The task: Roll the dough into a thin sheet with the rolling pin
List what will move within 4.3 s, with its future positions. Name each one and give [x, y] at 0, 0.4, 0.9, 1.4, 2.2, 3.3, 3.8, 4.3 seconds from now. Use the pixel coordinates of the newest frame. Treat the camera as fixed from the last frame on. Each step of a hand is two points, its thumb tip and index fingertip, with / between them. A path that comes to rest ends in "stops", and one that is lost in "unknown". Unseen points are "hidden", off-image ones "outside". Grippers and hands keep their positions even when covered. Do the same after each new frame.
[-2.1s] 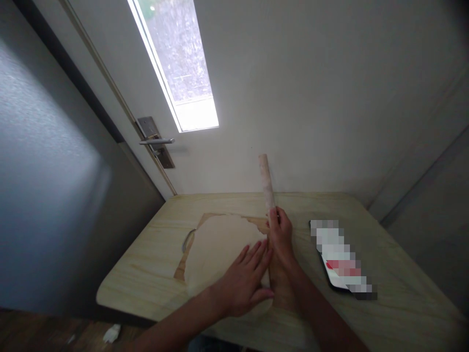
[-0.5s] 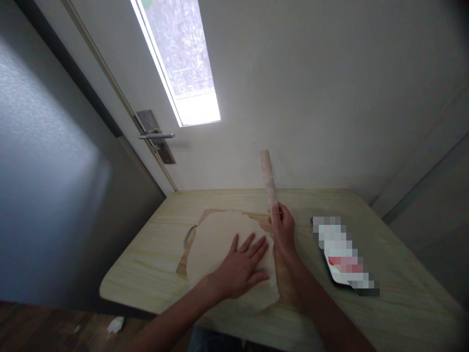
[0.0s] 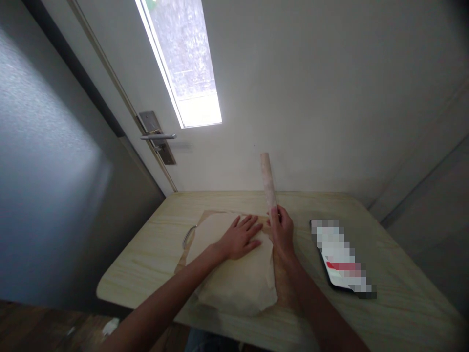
wooden rolling pin: [270, 195] [270, 194] [271, 194] [257, 197] [252, 223] [250, 222] [252, 224] [259, 238]
pale dough sheet: [231, 261] [231, 260] [234, 254] [231, 246] [230, 245] [231, 250] [231, 248] [228, 244]
left hand: [260, 243]/[262, 226] [263, 222]/[256, 223] [256, 210]/[247, 214] [238, 216]/[237, 210] [241, 284]/[253, 258] [241, 212]/[237, 217] [244, 219]/[237, 220] [256, 255]/[249, 229]
right hand: [274, 209]/[269, 210] [273, 208]/[269, 209] [274, 208]/[269, 209] [271, 213]/[267, 207] [270, 233]/[265, 225] [252, 205]/[251, 197] [255, 211]/[256, 205] [270, 233]/[264, 222]

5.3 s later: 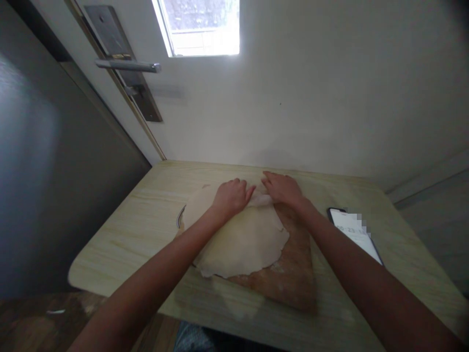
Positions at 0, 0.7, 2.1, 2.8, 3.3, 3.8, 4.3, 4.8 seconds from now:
wooden rolling pin: [261, 199] [266, 212] [262, 199] [266, 227] [263, 222] [263, 202] [265, 212] [264, 236]
left hand: [255, 188]/[244, 191] [262, 217]/[253, 201] [255, 183]/[244, 187] [266, 240]/[257, 220] [265, 228]/[258, 210] [259, 182]/[249, 182] [264, 202]/[251, 201] [266, 255]/[256, 230]
right hand: [264, 179]/[264, 174] [277, 203]/[274, 196] [271, 186]/[268, 183] [284, 230]/[279, 214] [279, 222]/[277, 205] [269, 186]/[269, 180] [276, 201]/[274, 200] [287, 251]/[284, 229]

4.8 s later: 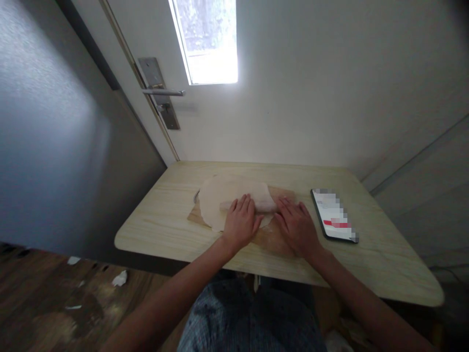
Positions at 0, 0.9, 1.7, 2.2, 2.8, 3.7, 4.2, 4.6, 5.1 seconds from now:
wooden rolling pin: [260, 206] [259, 192] [259, 192] [260, 201] [260, 202] [258, 189] [260, 194] stops
left hand: [262, 217]/[254, 203] [256, 180]/[248, 178] [255, 181]/[248, 178] [260, 204]/[251, 195] [261, 202]/[252, 190] [256, 170]/[248, 178] [259, 184]/[250, 187] [259, 196]/[254, 188] [259, 187]/[252, 187]
right hand: [277, 215]/[275, 202] [264, 180]/[264, 176] [262, 182]/[262, 179] [268, 203]/[270, 189] [271, 198]/[269, 190] [260, 175]/[261, 174] [265, 184]/[265, 181] [269, 193]/[268, 185] [267, 185]/[265, 178]

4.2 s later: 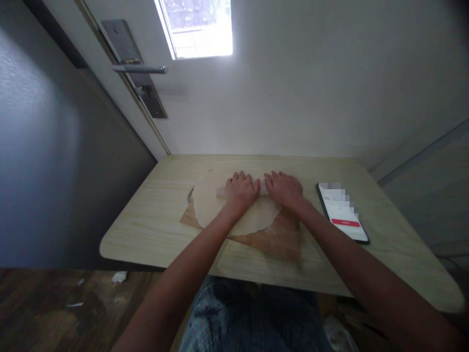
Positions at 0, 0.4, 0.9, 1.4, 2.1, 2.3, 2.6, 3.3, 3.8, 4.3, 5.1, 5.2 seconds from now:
left hand: [259, 180]/[249, 183] [261, 194]/[254, 185] [259, 184]/[252, 183] [257, 168]/[248, 176] [259, 182]/[251, 184] [260, 190]/[253, 188] [261, 195]/[252, 190] [260, 181]/[253, 183] [259, 174]/[250, 179] [260, 185]/[253, 186] stops
right hand: [266, 180]/[265, 176] [271, 190]/[269, 181] [268, 181]/[266, 173] [264, 170]/[264, 165] [268, 179]/[268, 181] [270, 186]/[267, 181] [270, 192]/[268, 183] [267, 179]/[264, 176] [265, 175]/[265, 179] [267, 182]/[266, 182] stops

